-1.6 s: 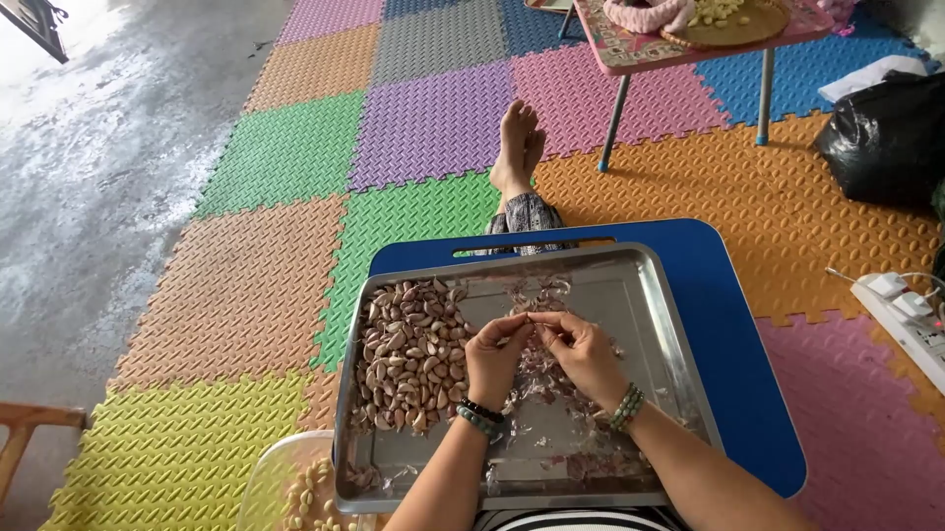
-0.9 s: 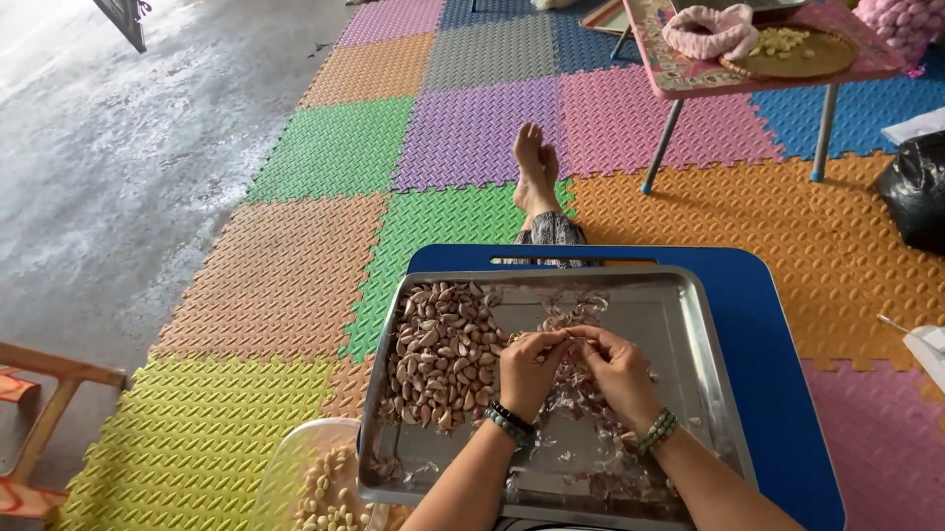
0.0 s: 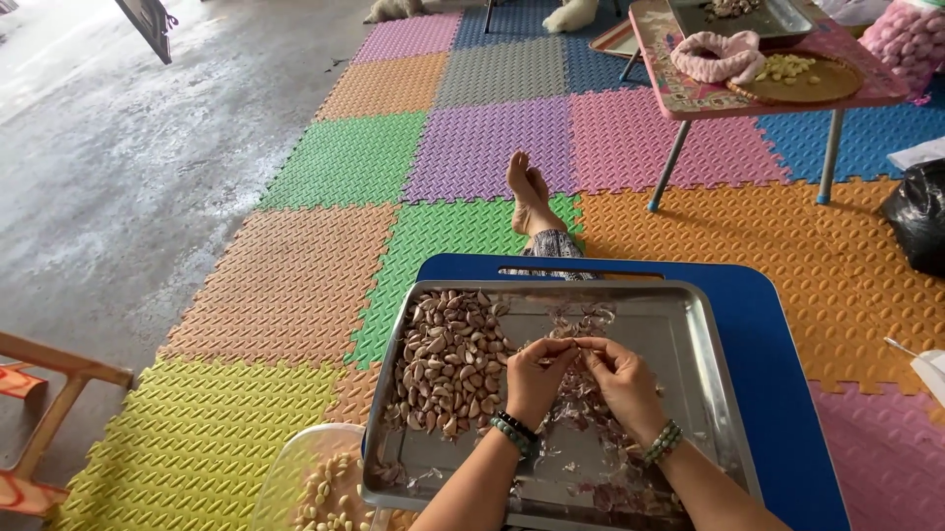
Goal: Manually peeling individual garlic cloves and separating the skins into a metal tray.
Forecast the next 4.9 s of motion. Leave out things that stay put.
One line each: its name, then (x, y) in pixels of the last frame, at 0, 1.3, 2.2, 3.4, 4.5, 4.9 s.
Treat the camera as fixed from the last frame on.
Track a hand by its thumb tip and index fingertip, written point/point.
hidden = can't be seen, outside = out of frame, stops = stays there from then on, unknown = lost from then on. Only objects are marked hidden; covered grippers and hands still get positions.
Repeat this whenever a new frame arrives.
left hand: (574, 351)/(567, 344) (564, 343)/(565, 336) (570, 351)/(569, 343) (566, 346)/(570, 339) (568, 343)/(572, 336) (559, 335)/(567, 329)

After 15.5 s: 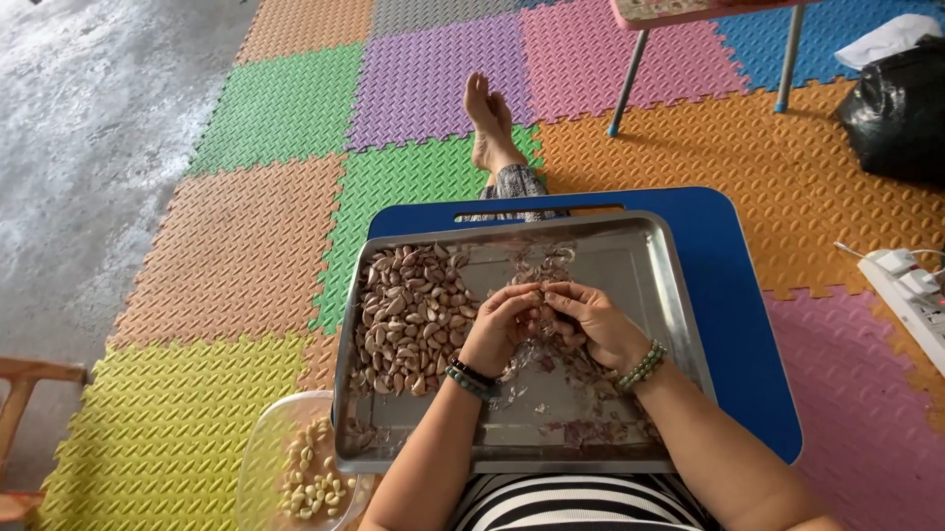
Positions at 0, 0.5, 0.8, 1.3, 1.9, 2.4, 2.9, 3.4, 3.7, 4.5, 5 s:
right hand: (551, 292)/(543, 296) (564, 278)/(557, 279) (553, 288)/(554, 288) (548, 301)/(538, 291) stops

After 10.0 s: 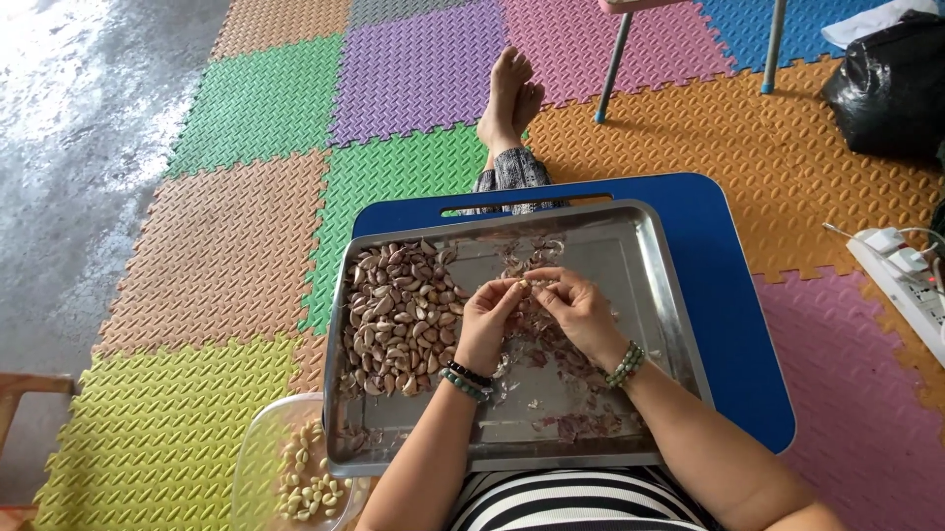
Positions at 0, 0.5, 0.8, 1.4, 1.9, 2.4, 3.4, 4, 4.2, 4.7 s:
garlic clove: (524, 283) (277, 346) hidden hidden hidden hidden hidden hidden hidden hidden
garlic clove: hidden hidden hidden hidden (522, 260) (532, 266) (528, 283) (530, 284) (527, 281) (544, 294)
left hand: (517, 286)/(518, 283) (282, 362)/(268, 351) (275, 457)/(263, 435) (463, 253)/(456, 250) (517, 256)/(517, 253) (527, 268)/(529, 268) (531, 289)/(524, 281) (532, 290)/(525, 284) (528, 289)/(520, 279) (548, 311)/(543, 297)
right hand: (539, 290)/(531, 278) (551, 288)/(549, 278) (543, 297)/(532, 283) (546, 290)/(542, 277) (553, 281)/(550, 267) (554, 283)/(542, 263) (545, 294)/(533, 280) (548, 290)/(535, 282) (543, 285)/(539, 281) (541, 293)/(548, 300)

